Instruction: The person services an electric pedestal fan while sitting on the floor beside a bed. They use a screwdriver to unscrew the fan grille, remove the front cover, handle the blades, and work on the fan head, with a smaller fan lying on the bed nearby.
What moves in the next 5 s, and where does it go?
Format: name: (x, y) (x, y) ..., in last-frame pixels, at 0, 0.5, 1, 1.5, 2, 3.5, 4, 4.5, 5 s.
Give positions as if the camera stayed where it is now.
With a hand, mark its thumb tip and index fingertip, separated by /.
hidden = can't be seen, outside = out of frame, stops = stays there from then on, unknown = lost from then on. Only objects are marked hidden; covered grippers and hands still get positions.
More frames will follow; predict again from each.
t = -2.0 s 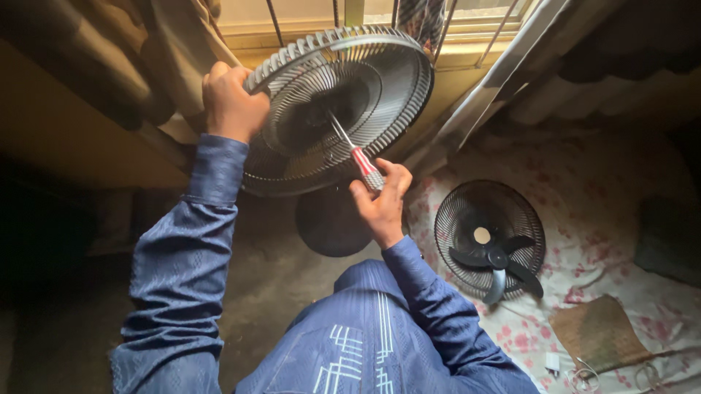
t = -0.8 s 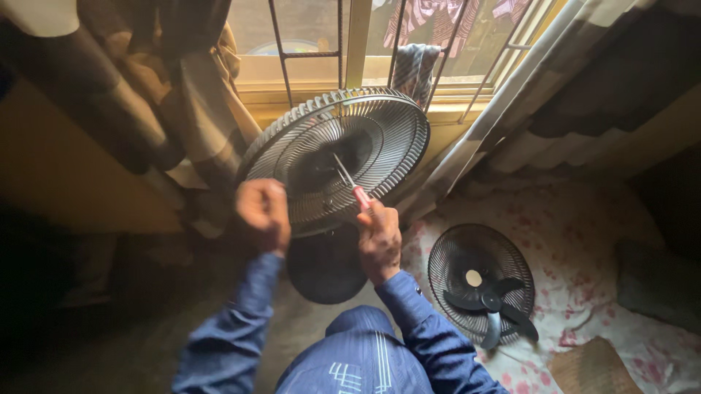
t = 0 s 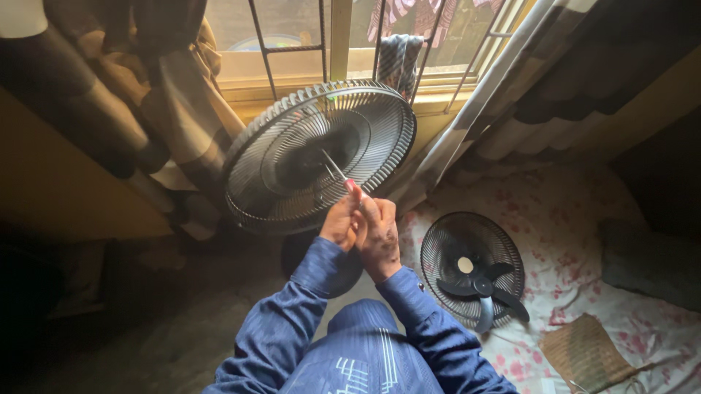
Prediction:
red and white screwdriver: (349, 184) (369, 173) (357, 189) (350, 185) (351, 181) stops
left hand: (352, 186)/(361, 192) (366, 181)/(380, 183) (350, 196)/(369, 198) (346, 186)/(364, 190) (346, 185)/(364, 189) (344, 188)/(355, 193) (345, 189)/(365, 187) (348, 181)/(362, 190) (352, 184)/(363, 192)
right hand: (358, 213)/(367, 194) (380, 201)/(403, 177) (375, 210)/(386, 195) (514, 337)/(475, 308) unknown

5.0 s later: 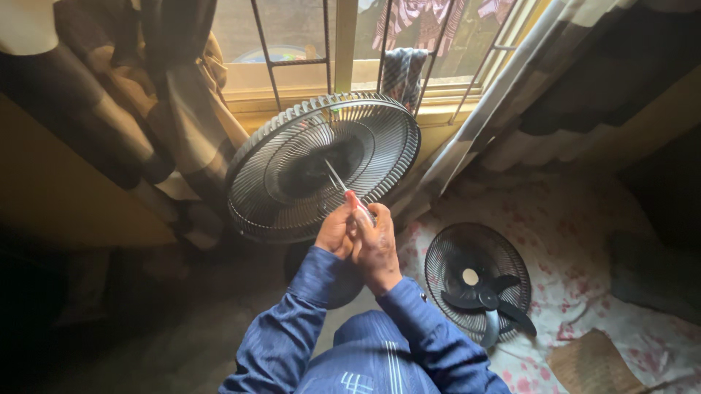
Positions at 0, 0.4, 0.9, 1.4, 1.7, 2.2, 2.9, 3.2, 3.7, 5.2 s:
red and white screwdriver: (348, 194) (350, 192) (351, 200) (354, 206) (356, 212) (366, 245) (372, 263) (375, 263) (374, 261) (349, 225)
left hand: (348, 197)/(359, 205) (346, 198)/(365, 200) (327, 183)/(346, 197) (329, 174)/(338, 179) (327, 177)/(335, 184) (320, 208)/(331, 205) (330, 230)/(336, 210) (333, 229)/(339, 210) (337, 228)/(341, 210) (302, 155)/(275, 106)
right hand: (354, 227)/(359, 206) (365, 214)/(380, 198) (363, 216)/(366, 211) (373, 223)/(368, 219) (377, 230)/(372, 225) (385, 261)/(382, 255) (389, 278)/(387, 273) (391, 279)/(388, 274) (386, 280)/(388, 272) (360, 246)/(359, 235)

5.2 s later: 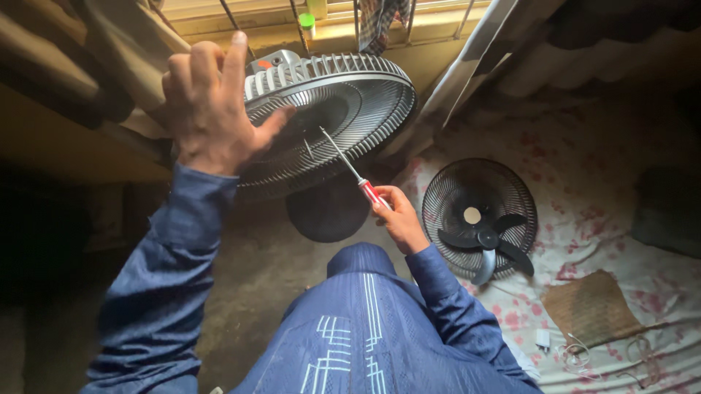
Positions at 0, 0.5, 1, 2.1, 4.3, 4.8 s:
red and white screwdriver: (361, 181) (361, 174) (369, 161) (371, 161) (388, 140) (384, 140)
pedestal fan head with rear grille: (303, 124) (307, 114) (318, 105) (323, 111) (324, 116) (324, 116)
left hand: (287, 106)/(234, 36) (260, 69)/(245, 66) (272, 60)/(255, 59) (279, 60)/(279, 61) unknown
right hand: (374, 206)/(373, 193) (371, 198)/(371, 185) (376, 185)/(377, 174) (380, 186)/(383, 173) (410, 160)/(414, 150) (409, 158)/(409, 149)

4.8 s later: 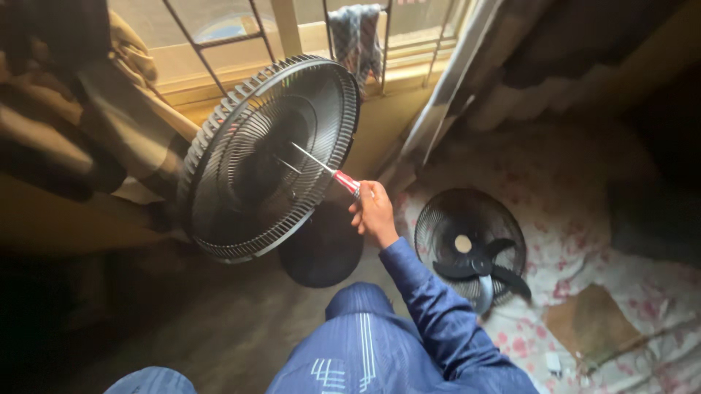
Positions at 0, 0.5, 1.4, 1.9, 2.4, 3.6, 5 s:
red and white screwdriver: (335, 174) (330, 166) (330, 172) (328, 168) (322, 175) (318, 162) (335, 189)
pedestal fan head with rear grille: (269, 159) (269, 159) (268, 165) (263, 164) (249, 165) (249, 159) (270, 163)
right hand: (361, 188)/(361, 180) (355, 179)/(357, 172) (354, 189)/(355, 177) (351, 193)/(351, 176) (345, 196)/(349, 183) (346, 178)/(353, 164) (352, 214)/(356, 199)

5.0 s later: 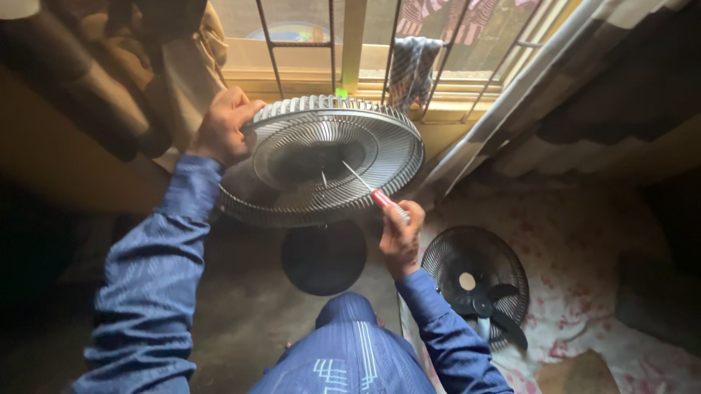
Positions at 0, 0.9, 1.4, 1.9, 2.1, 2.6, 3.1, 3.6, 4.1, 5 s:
red and white screwdriver: (375, 193) (368, 192) (369, 189) (373, 183) (374, 182) (375, 184) (373, 181) stops
pedestal fan head with rear grille: (319, 160) (322, 154) (324, 153) (326, 149) stops
left hand: (263, 127)/(268, 104) (277, 125)/(285, 102) (276, 127)/(287, 101) (282, 121)/(288, 99) (274, 119)/(285, 95) (282, 123)/(281, 105) (277, 123)/(285, 100) (278, 122)/(285, 102) (273, 123)/(286, 99) (278, 120)/(285, 98)
right hand: (384, 217)/(392, 204) (392, 213)/(382, 213) (386, 213)/(384, 211) (389, 207)/(393, 202) (386, 208)/(398, 195) (391, 206)/(400, 199) (383, 205)/(389, 194) (392, 203)/(399, 195) (385, 206)/(396, 195) (386, 202)/(397, 190)

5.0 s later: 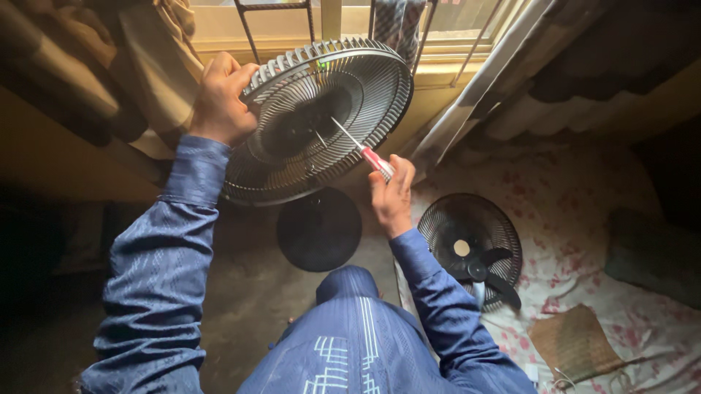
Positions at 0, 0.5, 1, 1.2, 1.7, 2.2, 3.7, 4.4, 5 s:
red and white screwdriver: (364, 150) (363, 150) (362, 152) (362, 153) (359, 157) (351, 158) (369, 180) (382, 163) (360, 143)
pedestal fan head with rear grille: (311, 121) (312, 124) (310, 125) (310, 124) (309, 123) (307, 122) (320, 137) (308, 120) (308, 120)
left hand: (253, 98)/(258, 73) (251, 103)/(258, 70) (252, 102)/(261, 72) (252, 103)/(260, 73) (253, 95)/(263, 70) (250, 98)/(262, 72) (275, 101)/(260, 66) (268, 144)/(271, 124) (294, 135)/(290, 116)
right hand: (377, 176)/(387, 162) (374, 175)/(380, 160) (375, 177)/(381, 163) (376, 175)/(386, 163) (373, 174)/(379, 167) (374, 170)/(359, 177) (389, 201)/(383, 198) (392, 186)/(398, 178) (375, 159)/(381, 147)

